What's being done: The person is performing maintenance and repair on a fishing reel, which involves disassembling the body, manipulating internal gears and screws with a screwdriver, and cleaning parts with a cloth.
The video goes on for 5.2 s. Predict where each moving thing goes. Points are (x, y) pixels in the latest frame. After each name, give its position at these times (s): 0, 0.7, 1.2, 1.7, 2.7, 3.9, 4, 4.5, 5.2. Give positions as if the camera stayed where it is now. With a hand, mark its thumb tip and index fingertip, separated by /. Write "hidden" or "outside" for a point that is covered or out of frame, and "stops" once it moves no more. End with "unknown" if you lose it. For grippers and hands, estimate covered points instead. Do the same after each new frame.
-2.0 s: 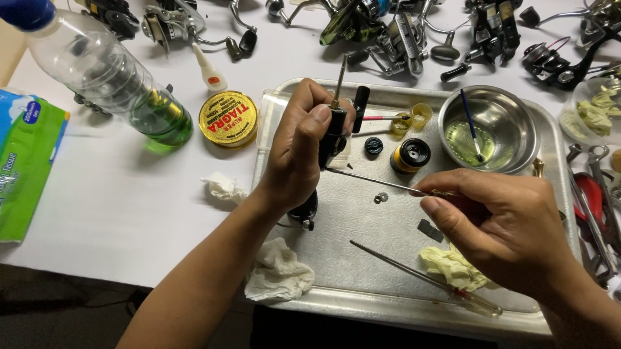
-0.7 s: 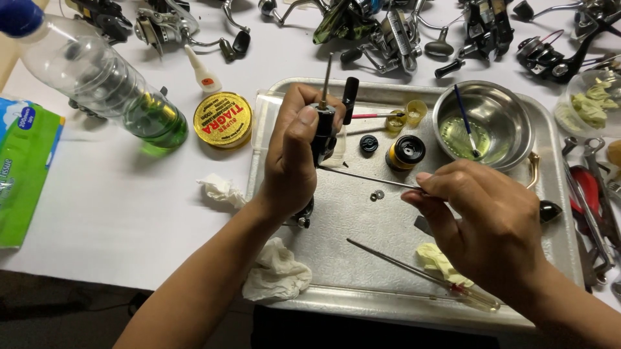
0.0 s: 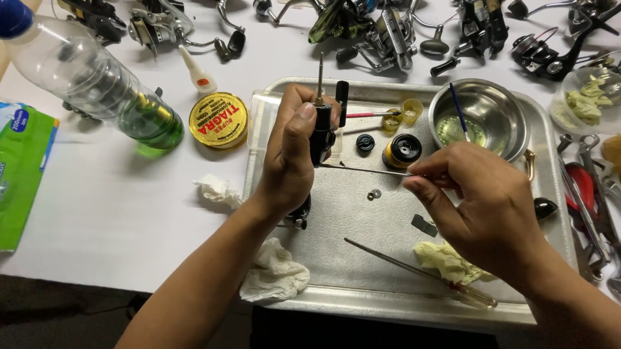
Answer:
black fishing reel body: (321, 132) (322, 131) (324, 122) (329, 119) (341, 122) (338, 118) (340, 118) (352, 126) (353, 126)
thin screwdriver: (402, 174) (406, 170) (408, 162) (419, 159) (412, 163) (422, 147) (426, 133) (403, 149) (402, 142)
left hand: (310, 108)/(325, 115) (314, 121)/(328, 115) (332, 134)/(332, 108) (336, 129)/(334, 108) (353, 136)/(344, 117) (350, 131)/(340, 113) (351, 130)/(341, 112) (369, 146)/(350, 115) (372, 147)/(352, 113)
right hand: (407, 181)/(416, 178) (414, 175)/(424, 169) (413, 169)/(418, 162) (413, 171)/(430, 152) (404, 169)/(424, 160) (415, 153)/(422, 148) (424, 149)/(419, 148) (371, 159)/(373, 166) (369, 159)/(369, 156)

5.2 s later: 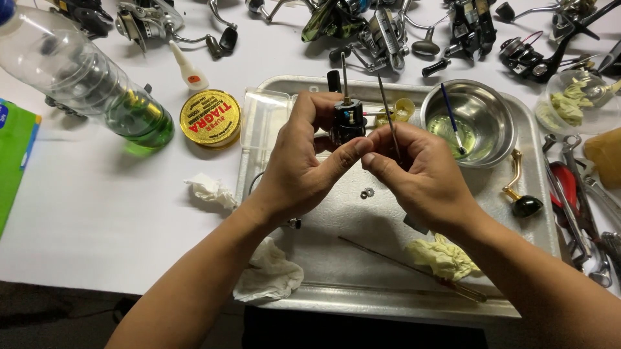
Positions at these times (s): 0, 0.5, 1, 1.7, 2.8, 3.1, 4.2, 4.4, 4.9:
black fishing reel body: (347, 124) (348, 124) (348, 124) (350, 125) (349, 125) (349, 126) (319, 114) (319, 120) (314, 127)
thin screwdriver: (395, 141) (393, 141) (392, 139) (393, 141) (390, 143) (389, 144) (437, 117) (433, 128) (426, 155)
left hand: (366, 145)/(347, 112) (367, 145)/(347, 112) (363, 141)/(347, 112) (367, 145)/(348, 111) (366, 142)/(346, 112) (368, 143)/(348, 112) (302, 97)/(320, 99) (298, 92)/(332, 111) (293, 90)/(326, 116)
right hand: (363, 157)/(363, 154) (360, 159)/(360, 155) (358, 157)/(357, 155) (355, 157)/(357, 159) (359, 155)/(359, 158) (359, 155)/(358, 158) (439, 149)/(452, 129) (446, 158)/(446, 133) (449, 162)/(443, 153)

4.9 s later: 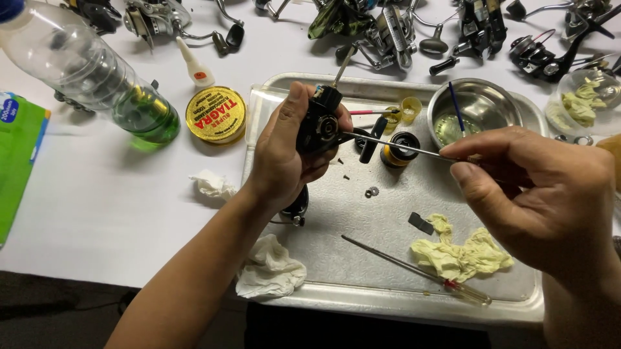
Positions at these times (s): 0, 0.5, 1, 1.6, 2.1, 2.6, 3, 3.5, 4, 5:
black fishing reel body: (320, 125) (326, 128) (330, 129) (337, 123) (333, 123) stops
thin screwdriver: (434, 154) (430, 161) (430, 160) (426, 158) (429, 156) (425, 152) stops
left hand: (299, 88)/(333, 114) (309, 91)/(344, 124) (318, 96)/(343, 123) (326, 106)/(340, 120) (319, 97)/(339, 116) (315, 90)/(339, 114) (317, 94)/(339, 114) (318, 93)/(336, 116) stops
right hand: (457, 162)/(451, 153) (447, 166)/(442, 159) (446, 167)/(440, 157) (424, 172)/(443, 162) (419, 168)/(441, 149) (415, 156)/(439, 156) (418, 148)/(447, 155) (416, 150)/(440, 147) (416, 147)/(436, 146) (422, 144)/(447, 156)

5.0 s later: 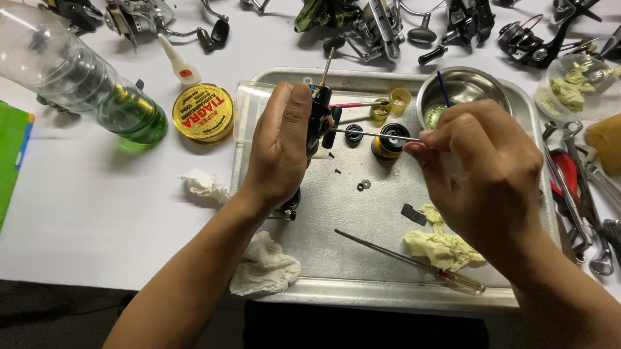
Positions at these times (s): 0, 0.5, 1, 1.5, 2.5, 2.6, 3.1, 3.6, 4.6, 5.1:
black fishing reel body: (318, 117) (317, 118) (317, 116) (316, 115) (324, 120) (324, 120) (327, 122) (332, 124) (332, 124) (336, 126)
thin screwdriver: (413, 140) (410, 137) (412, 138) (407, 139) (401, 140) (402, 140) (397, 144) (399, 144) (394, 151) (391, 152)
left hand: (304, 88)/(319, 111) (301, 90)/(311, 115) (301, 90)/(313, 115) (299, 89)/(315, 112) (307, 94)/(308, 121) (307, 94)/(308, 121) (312, 97)/(314, 121) (317, 101)/(320, 123) (320, 102)/(323, 121) (332, 109)/(328, 125)
right hand: (410, 135)/(436, 145) (409, 135)/(427, 134) (402, 144)/(437, 131) (409, 139)/(422, 138) (403, 135)/(415, 133) (402, 137)/(413, 135) (398, 139)/(405, 142) (396, 138)/(410, 140) (384, 149)/(397, 154) (385, 151)/(389, 150)

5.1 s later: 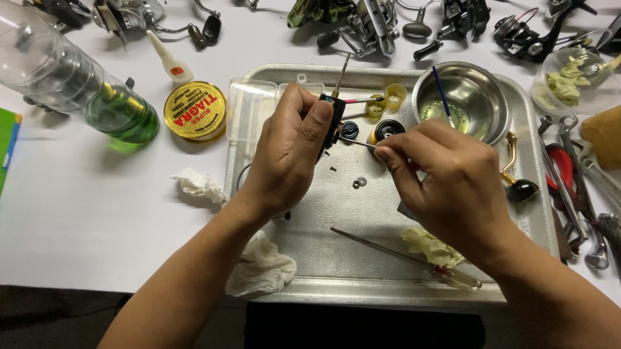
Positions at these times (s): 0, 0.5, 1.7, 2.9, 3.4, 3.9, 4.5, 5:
black fishing reel body: (330, 123) (336, 129) (302, 109) (301, 110) (298, 106) (300, 105) (316, 109) (317, 108)
thin screwdriver: (386, 149) (390, 151) (378, 170) (354, 181) (359, 139) (446, 103) (455, 105) (470, 109)
tiny metal screw: hidden hidden (359, 201) (318, 183) (302, 163) (303, 177) stops
left hand: (325, 106)/(322, 122) (337, 114)/(328, 127) (288, 87)/(297, 100) (291, 88)/(293, 104) (284, 89)/(292, 98) (292, 86)/(298, 91) (318, 103)/(314, 95) (303, 91)/(320, 88)
right hand: (380, 148)/(384, 146) (377, 150)/(393, 152) (370, 182)/(370, 175) (361, 182)/(374, 182) (356, 146)/(361, 140) (436, 114)/(434, 151) (449, 117)/(426, 128) (445, 128)/(446, 122)

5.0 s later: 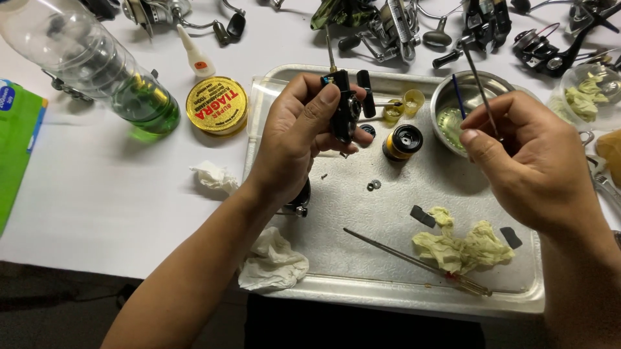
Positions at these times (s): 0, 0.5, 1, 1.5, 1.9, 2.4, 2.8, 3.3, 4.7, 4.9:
black fishing reel body: (343, 109) (371, 128) (378, 142) (382, 152) (377, 156) (377, 158) (375, 158) (374, 158) stops
left hand: (333, 91)/(346, 89) (356, 116)/(376, 105) (362, 129)/(389, 116) (367, 138)/(379, 124) (367, 130)/(385, 125) (369, 132)/(382, 127) (369, 132)/(382, 127) (368, 131)/(383, 127) (366, 135)/(362, 126) (367, 135)/(361, 127)
right hand: (464, 135)/(465, 130) (459, 123)/(443, 93) (453, 128)/(433, 107) (456, 130)/(440, 118) (450, 134)/(436, 122) (447, 137)/(436, 128) (447, 136)/(435, 127) (447, 135)/(435, 128) (454, 152)/(445, 133) (455, 156)/(446, 134)

